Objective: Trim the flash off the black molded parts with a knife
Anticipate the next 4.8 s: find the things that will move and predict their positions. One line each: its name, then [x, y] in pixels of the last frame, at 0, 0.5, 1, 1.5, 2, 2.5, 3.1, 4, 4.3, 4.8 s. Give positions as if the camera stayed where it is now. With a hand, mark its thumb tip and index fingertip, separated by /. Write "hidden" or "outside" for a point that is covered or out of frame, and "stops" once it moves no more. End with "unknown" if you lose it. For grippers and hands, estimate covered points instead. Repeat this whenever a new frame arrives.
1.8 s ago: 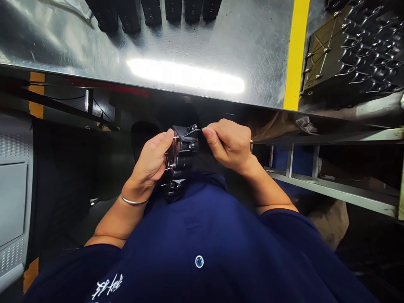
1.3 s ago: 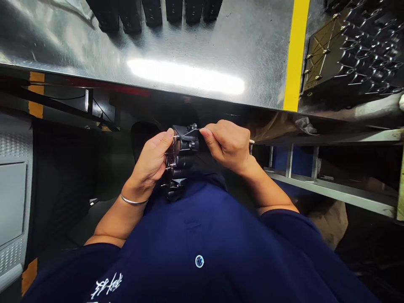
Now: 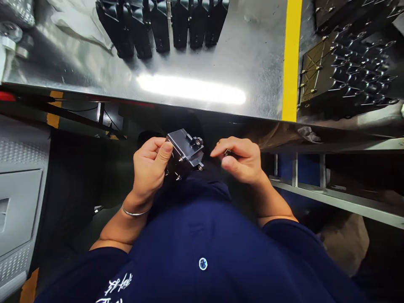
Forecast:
slim metal trimming knife: [227, 153] [231, 104] [219, 109] [227, 101] [220, 102] [219, 103] [190, 129] [215, 122] hidden hidden
black molded plastic part: [184, 152] [157, 101] [153, 107] [165, 118] [171, 122] [166, 125] [156, 136] [161, 147] [190, 127] outside
left hand: [169, 141]/[171, 146] [172, 113]/[171, 104] [166, 117]/[163, 100] [172, 122]/[174, 112] [176, 128]/[179, 124] [170, 132]/[172, 128] [169, 141]/[168, 150] [177, 162]/[165, 167] [154, 106]/[174, 100] [176, 135]/[177, 130]
right hand: [218, 163]/[210, 159] [194, 96]/[188, 79] [188, 114]/[184, 98] [211, 104]/[207, 87] [213, 105]/[204, 94] [213, 110]/[194, 115] [196, 134]/[189, 137] [212, 126]/[203, 130] [207, 147]/[208, 140] outside

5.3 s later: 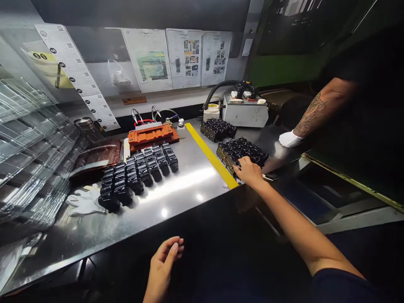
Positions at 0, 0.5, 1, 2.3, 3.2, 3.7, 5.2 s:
slim metal trimming knife: hidden hidden [172, 200] [175, 218] [175, 217] [175, 218] [175, 244]
black molded plastic part: [229, 160] [188, 191] [166, 240] [168, 239] [167, 238] [168, 237] [136, 278]
left hand: [179, 241]/[179, 239] [182, 221]/[180, 217] [160, 249]/[161, 238] [158, 248]/[161, 234] [158, 247]/[161, 234] [159, 248]/[161, 235] [145, 278]/[132, 270]
right hand: [235, 165]/[237, 162] [197, 206]/[201, 200] [174, 200]/[171, 201] [173, 221]/[183, 221] [174, 219]/[181, 220] [175, 221]/[181, 222] [176, 246]/[173, 248]

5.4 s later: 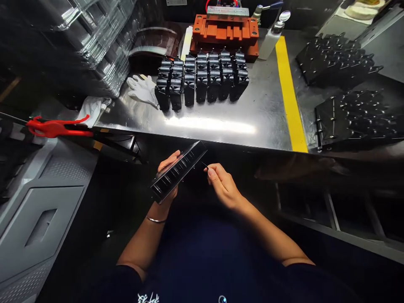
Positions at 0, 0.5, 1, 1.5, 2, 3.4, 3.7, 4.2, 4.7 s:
slim metal trimming knife: [207, 167] [197, 171] [210, 158] [214, 168] [198, 164] [206, 154] [207, 172] [201, 169] [224, 144]
black molded plastic part: [179, 172] [179, 178] [184, 182] [172, 153] [149, 160] hidden [171, 152] [185, 160] [183, 189]
left hand: [184, 172]/[175, 160] [176, 174]/[173, 164] [181, 178]/[178, 170] [180, 156]/[180, 151] [182, 156]/[155, 145] unknown
right hand: [208, 171]/[202, 173] [196, 175]/[194, 175] [210, 162]/[208, 163] [192, 168]/[198, 152] [198, 168]/[196, 169] [207, 156]/[204, 158] [208, 172]/[203, 169] [203, 172]/[199, 169] [222, 146]/[219, 144]

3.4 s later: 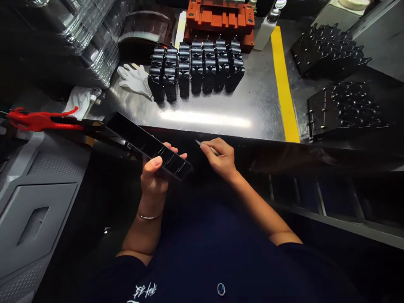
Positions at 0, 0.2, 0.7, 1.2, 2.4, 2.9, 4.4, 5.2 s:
slim metal trimming knife: [202, 146] [204, 162] [197, 159] [219, 134] [212, 139] [229, 138] [232, 172] [228, 164]
black molded plastic part: hidden [166, 143] [181, 151] [179, 179] hidden [197, 169] [202, 176] [207, 180]
right hand: [203, 147]/[200, 149] [204, 163]/[199, 159] [199, 162]/[195, 160] [218, 136]/[215, 135] [213, 143]/[212, 153] [223, 146]/[220, 142] [220, 185]/[240, 172] [228, 163]/[235, 171]

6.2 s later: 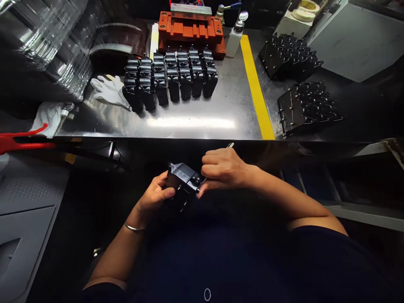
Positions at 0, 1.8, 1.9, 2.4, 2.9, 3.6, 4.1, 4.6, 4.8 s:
slim metal trimming knife: [203, 182] hidden hidden hidden [195, 153] [193, 180] [198, 186] [199, 185] [216, 152]
black molded plastic part: [184, 185] hidden [179, 157] [163, 174] [170, 181] [163, 175] [166, 177] [167, 176] [172, 191]
left hand: [176, 190]/[182, 178] [162, 161]/[149, 151] [164, 164]/[165, 157] [161, 173]/[161, 167] [165, 178]/[168, 173] [164, 192]/[161, 182] [171, 186]/[169, 180] [167, 174]/[169, 174] [172, 175]/[191, 181]

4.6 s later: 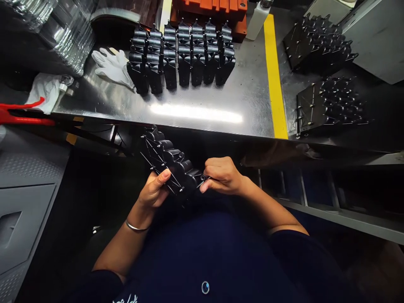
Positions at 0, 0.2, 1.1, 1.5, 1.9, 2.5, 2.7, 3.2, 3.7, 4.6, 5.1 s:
slim metal trimming knife: [205, 179] [228, 146] [222, 155] [227, 158] [225, 165] [228, 162] [217, 159] [205, 157] [202, 179] [199, 158] [201, 160]
black molded plastic part: [171, 166] [175, 182] [171, 161] [173, 160] [174, 161] [174, 166] [171, 165] [169, 168] [171, 167] [180, 172] [182, 173]
left hand: [171, 164]/[173, 164] [176, 165]/[195, 173] [168, 161]/[164, 165] [171, 159]/[166, 164] [176, 167]/[173, 169] [172, 166]/[170, 166] [170, 170]/[171, 170] [167, 176]/[173, 170] [171, 173]/[175, 169] [171, 173]/[170, 169] [172, 174]/[176, 168]
right hand: [200, 189]/[214, 183] [209, 168]/[208, 140] [203, 158]/[203, 161] [206, 158]/[209, 163] [206, 162]/[208, 167] [207, 163]/[209, 169] [206, 165]/[207, 166] [206, 163]/[206, 166] [193, 198]/[210, 182] [201, 157]/[205, 161] [201, 165]/[213, 167]

